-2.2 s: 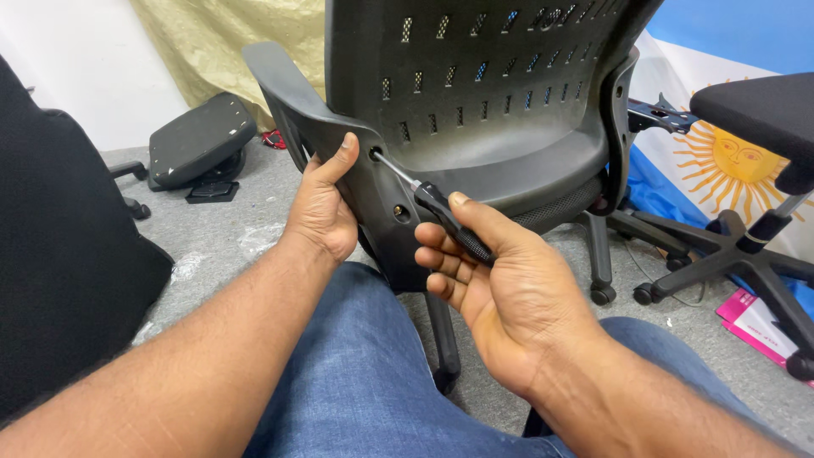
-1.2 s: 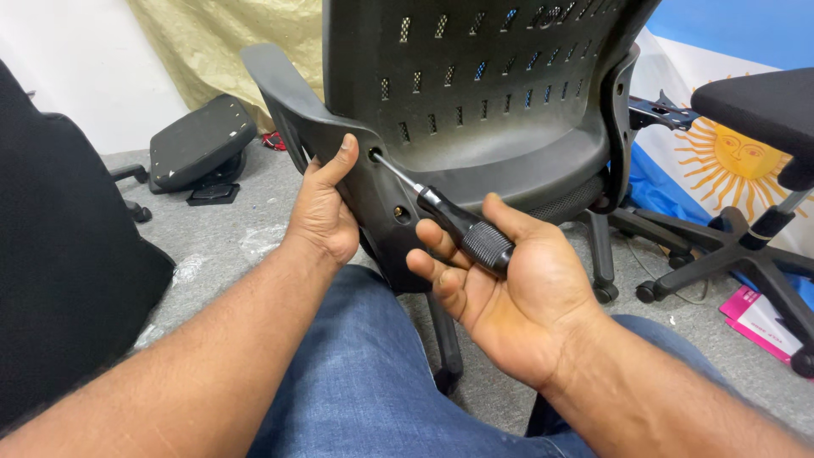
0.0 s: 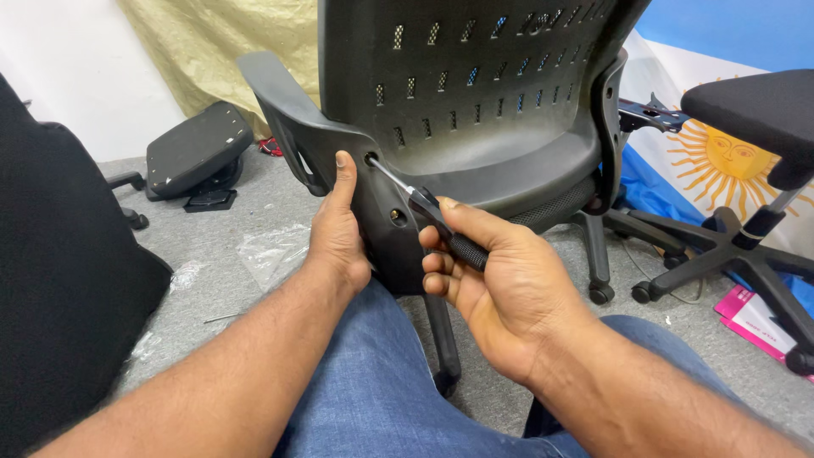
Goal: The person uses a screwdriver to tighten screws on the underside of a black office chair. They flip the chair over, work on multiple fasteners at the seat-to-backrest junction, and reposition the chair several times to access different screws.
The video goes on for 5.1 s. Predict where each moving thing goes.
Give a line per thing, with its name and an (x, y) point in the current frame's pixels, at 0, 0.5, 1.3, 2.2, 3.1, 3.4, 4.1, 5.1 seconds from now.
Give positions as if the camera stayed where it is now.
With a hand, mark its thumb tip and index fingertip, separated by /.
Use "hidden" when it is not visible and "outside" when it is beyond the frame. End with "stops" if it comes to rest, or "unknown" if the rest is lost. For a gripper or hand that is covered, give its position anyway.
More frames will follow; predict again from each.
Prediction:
black-handled screwdriver: (435, 215) (441, 226) (445, 225) (440, 227) (440, 226) (439, 225) (433, 233) (430, 237)
left hand: (341, 155)/(378, 171) (346, 144)/(358, 147) (348, 142)/(365, 151) (346, 145)/(361, 156) (361, 168)/(362, 166) stops
right hand: (451, 205)/(436, 216) (492, 198)/(435, 222) (476, 208)/(437, 227) (455, 209)/(429, 218) (448, 207)/(435, 219) (442, 205)/(427, 219) (444, 212)/(424, 220) (426, 220)/(414, 213)

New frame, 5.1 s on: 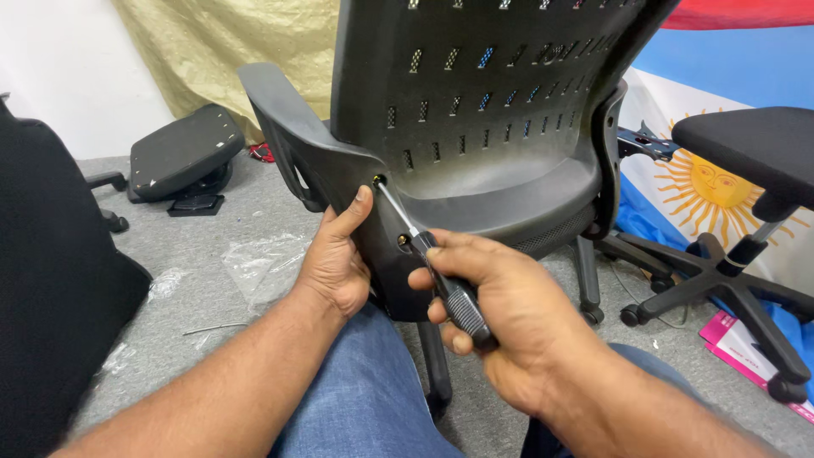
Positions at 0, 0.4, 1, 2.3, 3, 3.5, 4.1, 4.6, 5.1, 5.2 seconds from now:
black-handled screwdriver: (436, 265) (439, 256) (441, 261) (435, 257) (446, 294) (446, 294) (445, 304) (446, 291) (455, 319) (456, 317)
left hand: (363, 186)/(367, 180) (362, 186)/(375, 190) (365, 185)/(386, 195) (366, 182)/(365, 193) (350, 181)/(361, 191) (369, 186)/(369, 191) (375, 195)/(370, 194) stops
right hand: (433, 248)/(419, 238) (461, 230)/(441, 242) (459, 239)/(439, 238) (437, 267)/(442, 253) (439, 309)/(454, 285) (431, 317)/(455, 291) (415, 312)/(438, 318) (429, 287)/(448, 314) (434, 277)/(442, 319) (436, 273)/(435, 316)

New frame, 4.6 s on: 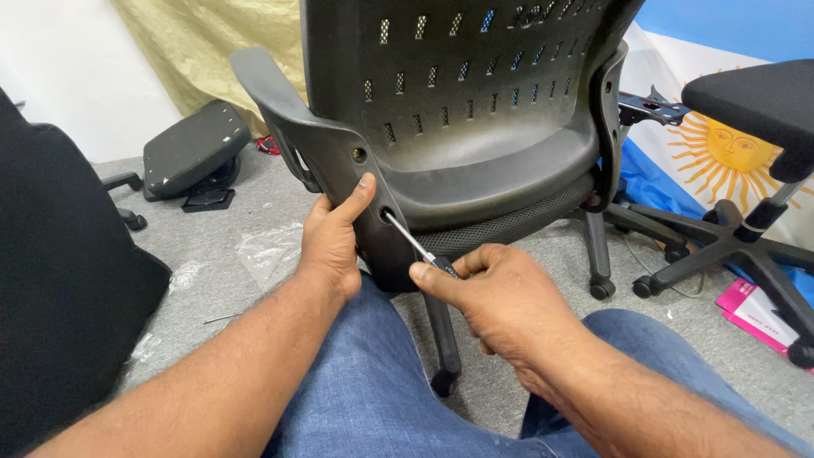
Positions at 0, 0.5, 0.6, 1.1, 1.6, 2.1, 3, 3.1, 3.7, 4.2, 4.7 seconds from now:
black-handled screwdriver: (441, 266) (451, 292) (452, 290) (453, 289) (448, 299) (447, 297) (438, 303) (439, 303) (435, 302) (442, 309) (447, 297)
left hand: (368, 180)/(363, 179) (367, 179)/(362, 179) (368, 180)/(363, 180) (367, 179)/(364, 182) (365, 178)/(365, 180) (363, 174)/(368, 174) (361, 179)/(364, 179) (362, 178)/(367, 177) (359, 175)/(368, 178) (351, 155)/(353, 160) (364, 151)/(302, 129)
right hand: (424, 262)/(445, 289) (428, 252)/(438, 293) (430, 247)/(431, 290) (443, 243)/(441, 282) (431, 258)/(419, 269) (435, 257)/(408, 247) (436, 263)/(393, 248) (440, 262)/(396, 249) (431, 249)/(393, 246) (431, 272)/(424, 306) (435, 282)/(427, 310)

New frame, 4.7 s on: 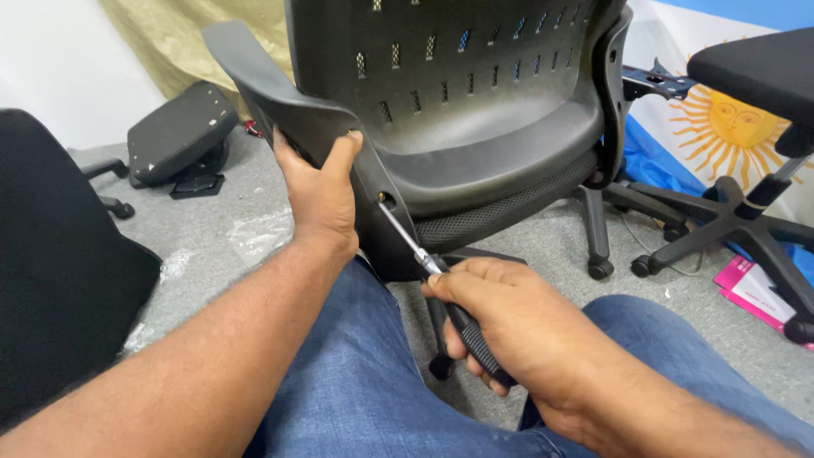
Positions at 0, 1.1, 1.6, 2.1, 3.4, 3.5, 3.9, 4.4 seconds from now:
black-handled screwdriver: (449, 295) (417, 255) (419, 252) (438, 226) (446, 233) (447, 224) (440, 206) (447, 207)
left hand: (356, 135)/(288, 113) (317, 128)/(333, 125) (325, 128)/(343, 123) (347, 145)/(330, 121) (362, 142)/(321, 125) (359, 140)/(319, 132) (370, 138)/(336, 123) (366, 141)/(330, 127)
right hand: (436, 279)/(428, 309) (433, 239)/(398, 260) (432, 241)/(399, 253) (465, 204)/(428, 220) (437, 201)/(426, 207) (445, 185)/(427, 209) (430, 208)/(429, 180) (448, 182)/(441, 204)

